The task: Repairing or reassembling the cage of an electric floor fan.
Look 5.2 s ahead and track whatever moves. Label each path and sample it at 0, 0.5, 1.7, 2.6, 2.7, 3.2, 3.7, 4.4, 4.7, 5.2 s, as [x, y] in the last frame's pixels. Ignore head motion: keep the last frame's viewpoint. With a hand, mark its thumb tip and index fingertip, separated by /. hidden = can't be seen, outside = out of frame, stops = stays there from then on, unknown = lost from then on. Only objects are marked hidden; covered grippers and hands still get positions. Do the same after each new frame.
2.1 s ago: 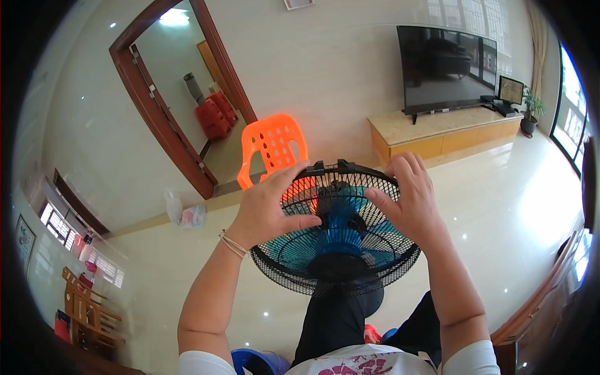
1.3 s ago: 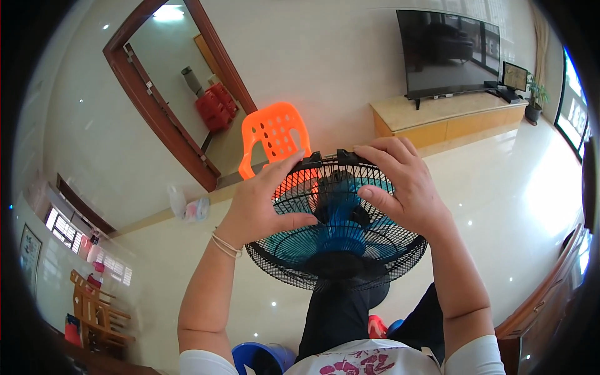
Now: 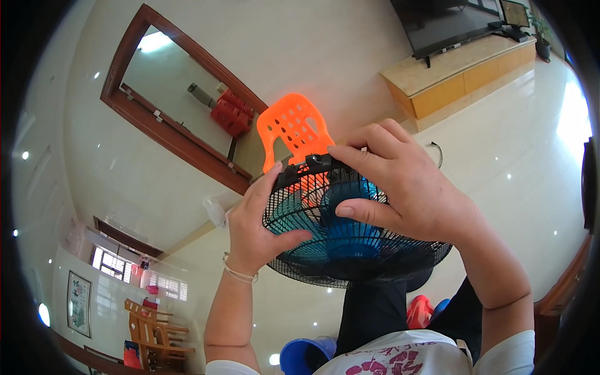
black wire fan cage: [351, 228] [351, 229] [341, 233] [332, 240] [331, 239] [332, 240] [334, 238] [333, 241] [332, 236] [353, 217]
black plastic cage retaining ring: [313, 164] [312, 167] [314, 164] [305, 163] [305, 163] [312, 161] [319, 156] [315, 162] [306, 165] [300, 171]
left hand: [316, 234]/[277, 167] [314, 234]/[278, 168] [323, 226]/[281, 157] [329, 217]/[290, 151] [330, 218]/[292, 150] [332, 217]/[294, 150] [336, 210]/[302, 148] [337, 213]/[296, 148] [321, 229]/[281, 162] [331, 273]/[336, 235]
right hand: [343, 213]/[339, 151] [341, 214]/[339, 152] [335, 209]/[335, 148] [337, 208]/[318, 140] [337, 206]/[315, 139] [335, 202]/[327, 129] [335, 198]/[327, 114] [338, 199]/[317, 143] [346, 191]/[328, 135] [380, 155]/[343, 98]

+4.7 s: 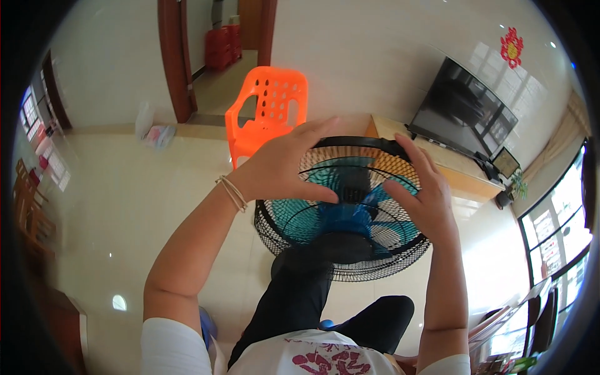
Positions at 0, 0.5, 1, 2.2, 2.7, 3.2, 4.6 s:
black wire fan cage: [342, 212] [348, 206] [353, 206] [359, 203] [348, 209] [347, 208] [342, 208]
black plastic cage retaining ring: [366, 143] [327, 141] [321, 149] [321, 147] [340, 142] [335, 142] [325, 143]
left hand: [332, 200]/[337, 123] [283, 247]/[286, 213] [273, 237]/[300, 214] [285, 219]/[300, 215] [269, 228]/[285, 221] [270, 230]/[280, 227] [278, 231]/[275, 216]
right hand: [386, 184]/[401, 139] [418, 178]/[424, 129] [437, 165]/[440, 120] [443, 160]/[444, 115] [407, 184]/[421, 134] [409, 180]/[417, 133] [413, 173]/[422, 129]

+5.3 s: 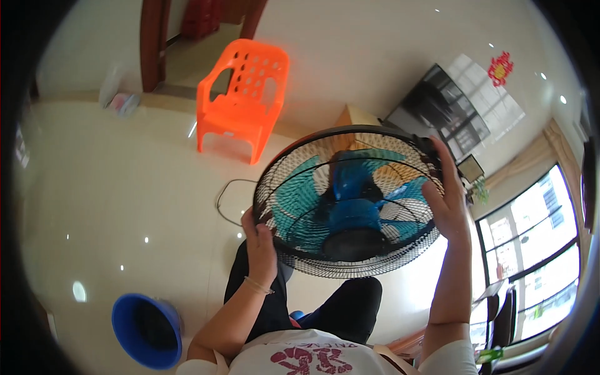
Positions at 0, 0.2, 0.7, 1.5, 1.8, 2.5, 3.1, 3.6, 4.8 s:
black wire fan cage: [349, 202] [352, 203] [351, 202] [352, 198] [346, 199] [332, 202] [339, 200] [345, 199] [346, 201]
black plastic cage retaining ring: [347, 129] [357, 130] [353, 120] [284, 122] [299, 108] [309, 100] [281, 120] [266, 137] [266, 131]
left hand: [259, 222]/[256, 205] [255, 220]/[254, 203] [247, 215]/[250, 196] [225, 210]/[242, 194] [215, 204]/[236, 188] [217, 201]/[234, 184] [215, 206]/[234, 189] [220, 208]/[240, 192] [225, 206]/[244, 191]
right hand: [422, 183]/[434, 140] [418, 185]/[432, 138] [412, 178]/[431, 132] [408, 164]/[422, 123] [401, 165]/[418, 121] [391, 158]/[407, 119] [395, 169]/[419, 127] [401, 171]/[426, 126] [397, 169]/[430, 125]

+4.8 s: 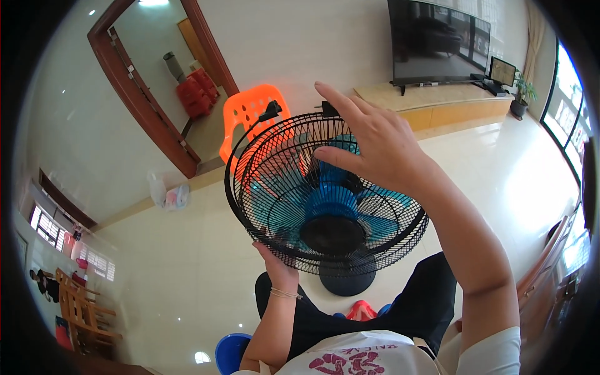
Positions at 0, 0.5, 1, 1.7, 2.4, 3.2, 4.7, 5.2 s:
black plastic cage retaining ring: [229, 183] [226, 175] [224, 170] [224, 166] [226, 177] [216, 180] [238, 214] [240, 220]
left hand: [252, 242]/[270, 223] [249, 240]/[267, 221] [247, 241]/[266, 222] [245, 242]/[264, 222] [248, 241]/[267, 221] [248, 239]/[269, 222] [268, 242]/[287, 223] [273, 245]/[288, 230]
right hand: [324, 151]/[328, 87] [319, 149]/[327, 88] [316, 148]/[326, 90] [314, 147]/[323, 90] [321, 145]/[327, 87] [319, 143]/[329, 85] [368, 122]/[364, 93] [384, 119]/[375, 97]

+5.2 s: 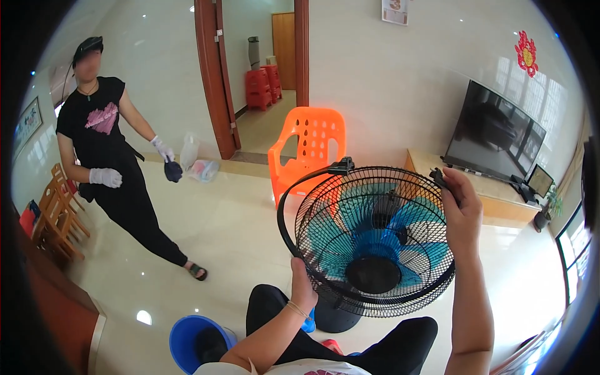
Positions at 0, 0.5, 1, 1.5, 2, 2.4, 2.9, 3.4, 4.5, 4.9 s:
black plastic cage retaining ring: [282, 220] [281, 225] [290, 229] [295, 218] [293, 207] [300, 197] [302, 184] [296, 191] [309, 192] [311, 194]
right hand: [445, 190]/[446, 170] [448, 185]/[448, 167] [447, 185]/[447, 166] [447, 184]/[449, 166] [453, 183]/[454, 166] [449, 185]/[452, 168] [443, 187]/[443, 172] [445, 190]/[445, 173] [466, 190]/[467, 171] [466, 185]/[462, 171]

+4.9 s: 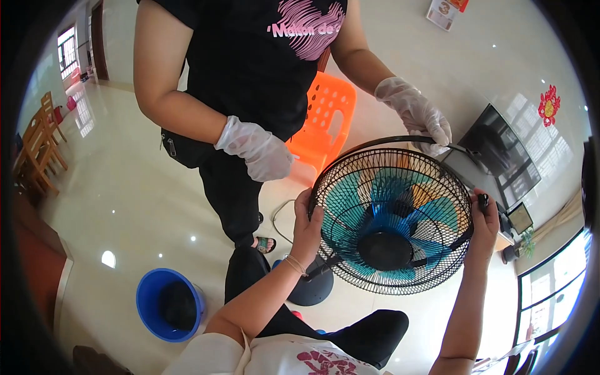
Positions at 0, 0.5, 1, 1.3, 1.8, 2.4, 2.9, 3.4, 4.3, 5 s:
black wire fan cage: [391, 221] [387, 223] [404, 218] [392, 223] [394, 220] [381, 223] [367, 216] [357, 211] [341, 204] [352, 208]
black plastic cage retaining ring: [331, 166] [339, 159] [362, 151] [366, 154] [376, 147] [451, 247] [436, 284] [445, 294] [444, 290] [446, 282]
left hand: [319, 206]/[311, 190] [306, 206]/[302, 188] [327, 215]/[326, 202] [323, 217]/[323, 196] [326, 223]/[321, 200] [297, 225]/[296, 207] [293, 221]/[289, 207] unknown
right hand: [477, 203]/[476, 189] [462, 208]/[464, 194] [465, 210]/[473, 194] [465, 213]/[469, 196] [462, 208]/[469, 193] [468, 201]/[461, 196] [469, 257]/[461, 251] [476, 258]/[462, 254] [498, 246]/[479, 244] [494, 249]/[477, 245]

